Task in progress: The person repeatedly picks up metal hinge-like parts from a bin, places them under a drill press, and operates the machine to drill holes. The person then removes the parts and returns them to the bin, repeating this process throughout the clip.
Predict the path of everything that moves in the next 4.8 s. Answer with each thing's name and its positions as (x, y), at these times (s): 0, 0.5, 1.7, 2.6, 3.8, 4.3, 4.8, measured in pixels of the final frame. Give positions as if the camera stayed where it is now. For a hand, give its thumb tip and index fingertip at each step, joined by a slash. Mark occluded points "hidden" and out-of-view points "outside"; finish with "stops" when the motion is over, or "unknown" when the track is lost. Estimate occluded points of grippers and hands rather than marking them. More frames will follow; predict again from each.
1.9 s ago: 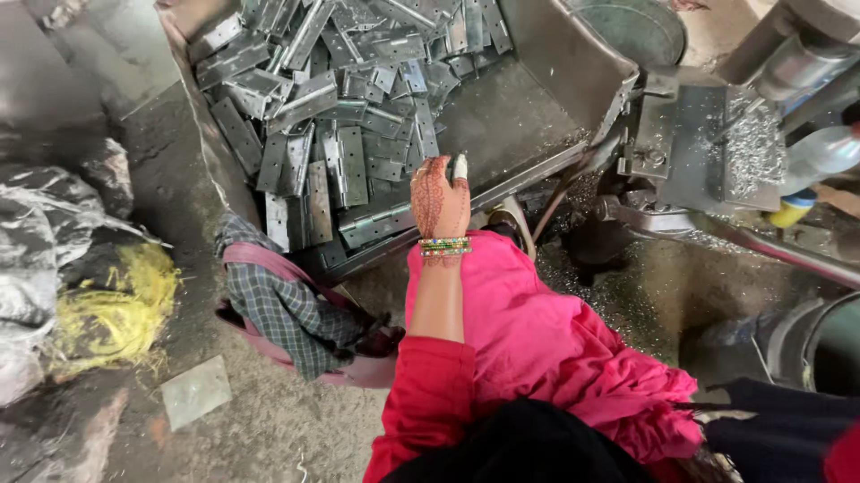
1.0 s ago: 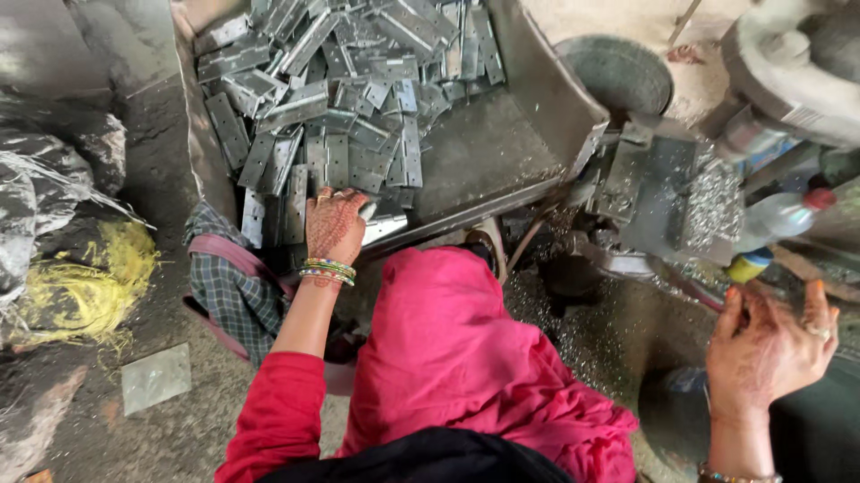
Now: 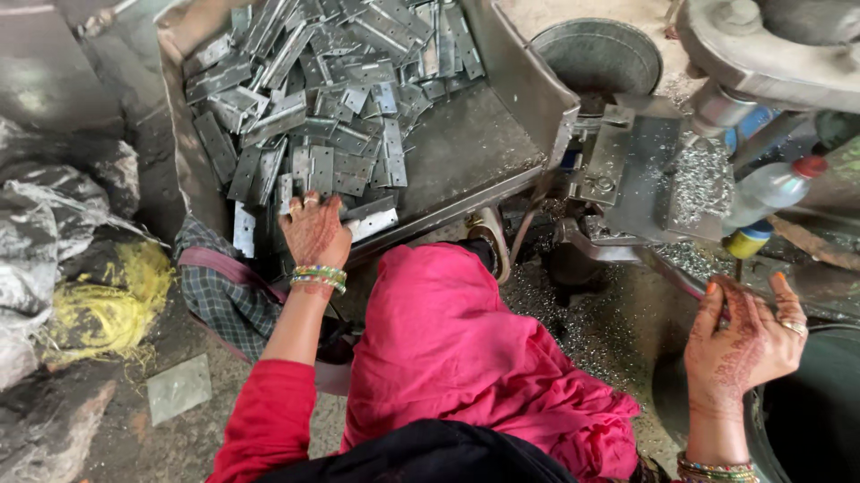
steel butt hinge: (327, 204) (420, 174) (626, 190) (613, 166) (675, 151) (619, 213) (615, 203)
bent metal drill press lever: (665, 268) (671, 274) (648, 311) (633, 302) (672, 298) (658, 278) (660, 274)
left hand: (339, 223)/(334, 203) (426, 168)/(426, 165) (627, 222)/(612, 221) (617, 183)/(605, 184) (687, 198)/(698, 175) (622, 248)/(615, 244) (634, 239)/(616, 221)
right hand: (721, 304)/(717, 296) (712, 298)/(715, 298) (658, 345)/(682, 348) (636, 347)/(661, 352) (700, 270)/(720, 282) (705, 261)/(731, 275) (678, 280)/(710, 295)

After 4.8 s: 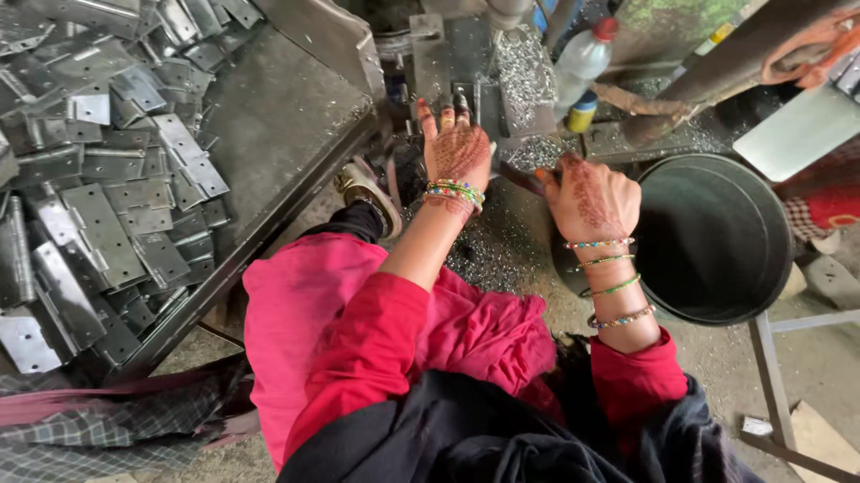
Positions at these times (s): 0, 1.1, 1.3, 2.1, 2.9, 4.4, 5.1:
steel butt hinge: (465, 113) (462, 69) (463, 80) (456, 33) (460, 39) (470, 37) (470, 37)
steel butt hinge: (188, 161) (188, 161) (188, 161) (188, 161) (188, 161) (171, 159) (165, 154)
bent metal drill press lever: (517, 177) (509, 209) (514, 212) (512, 205) (515, 200) (508, 171) (507, 168)
left hand: (492, 145)/(472, 131) (478, 108)/(465, 98) (472, 123)/(461, 102) (468, 70)/(456, 74) (463, 78)/(451, 75) (217, 136)/(190, 119) (211, 165)/(195, 151)
right hand: (538, 175)/(567, 180) (516, 239)/(541, 249) (520, 244)/(546, 246) (521, 240)/(543, 244) (529, 229)/(559, 227) (573, 154)/(573, 167) (567, 155)/(569, 161)

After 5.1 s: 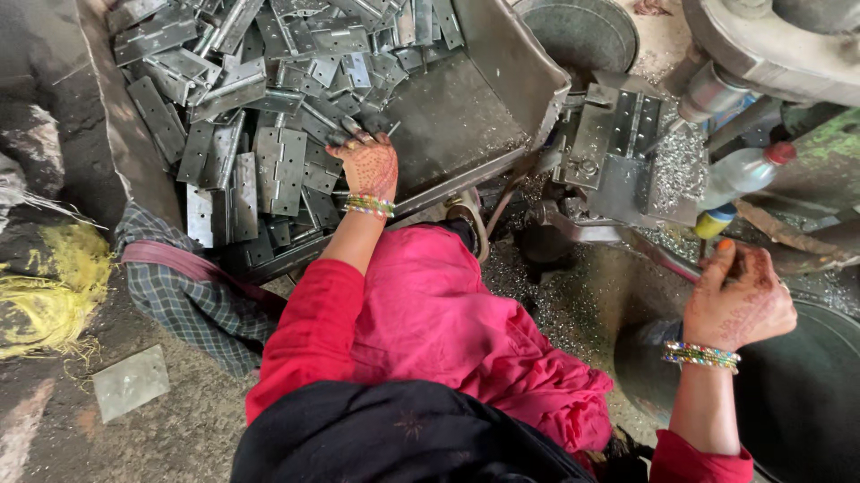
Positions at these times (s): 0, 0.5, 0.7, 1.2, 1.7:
steel butt hinge: (357, 130) (564, 144) (653, 185) (644, 188) (662, 172)
bent metal drill press lever: (652, 250) (673, 263) (680, 260) (673, 260) (637, 293)
left hand: (379, 150)/(371, 135) (521, 157)/(523, 136) (618, 180)/(619, 153) (633, 221)/(620, 216) (636, 214)/(621, 210)
right hand: (725, 260)/(722, 267) (736, 254)/(740, 269) (737, 254)/(743, 267) (696, 274)/(724, 286) (642, 333)/(665, 340)

